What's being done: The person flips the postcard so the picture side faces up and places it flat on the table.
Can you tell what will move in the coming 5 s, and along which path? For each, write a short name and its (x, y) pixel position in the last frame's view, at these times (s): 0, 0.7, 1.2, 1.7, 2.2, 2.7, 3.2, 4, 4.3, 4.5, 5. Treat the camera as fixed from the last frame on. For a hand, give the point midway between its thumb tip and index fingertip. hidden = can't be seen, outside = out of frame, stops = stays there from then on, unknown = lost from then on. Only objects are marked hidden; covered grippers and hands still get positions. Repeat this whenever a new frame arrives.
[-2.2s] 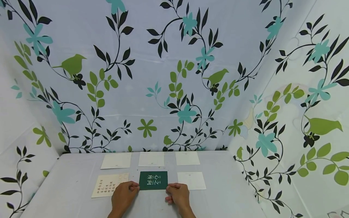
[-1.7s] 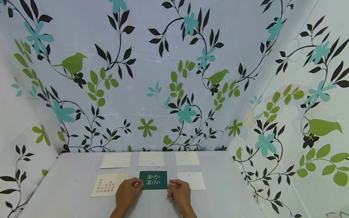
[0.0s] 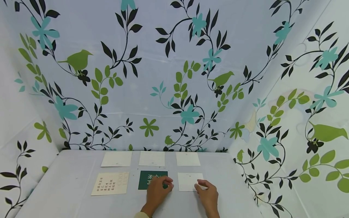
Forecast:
left hand: (170, 183) (175, 184) (178, 187) (179, 187) (179, 188) (179, 187) (179, 185) (177, 181) stops
right hand: (193, 182) (201, 181) (200, 183) (199, 183) (203, 182) (202, 183) (205, 183) (204, 180) stops

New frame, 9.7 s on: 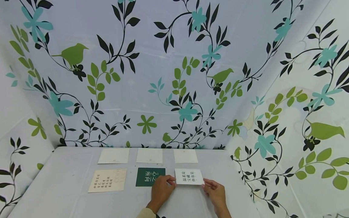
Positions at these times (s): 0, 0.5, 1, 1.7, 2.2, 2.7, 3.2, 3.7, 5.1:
left hand: (173, 182) (172, 183) (173, 185) (173, 182) (174, 176) (174, 170) (173, 166) (172, 162) (174, 163)
right hand: (200, 182) (199, 183) (199, 185) (200, 185) (201, 178) (199, 170) (197, 163) (195, 159) (194, 156)

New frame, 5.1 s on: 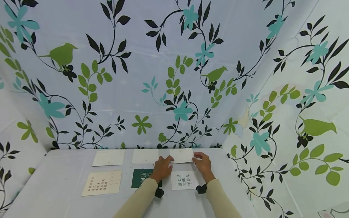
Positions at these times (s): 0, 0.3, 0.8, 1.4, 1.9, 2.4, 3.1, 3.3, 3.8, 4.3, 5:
left hand: (170, 163) (171, 164) (170, 163) (167, 160) (165, 159) (165, 158) stops

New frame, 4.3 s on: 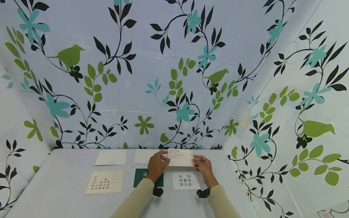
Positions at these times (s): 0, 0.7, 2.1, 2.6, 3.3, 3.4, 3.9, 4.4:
left hand: (166, 155) (166, 156) (165, 161) (166, 162) (165, 164) stops

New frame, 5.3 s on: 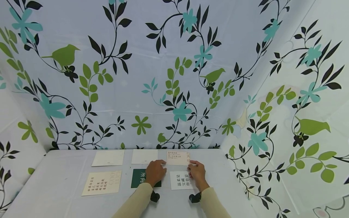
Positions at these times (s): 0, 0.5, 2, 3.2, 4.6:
left hand: (163, 165) (157, 162) (134, 158) (133, 157) (130, 155)
right hand: (187, 163) (181, 160) (161, 158) (154, 158) (158, 157)

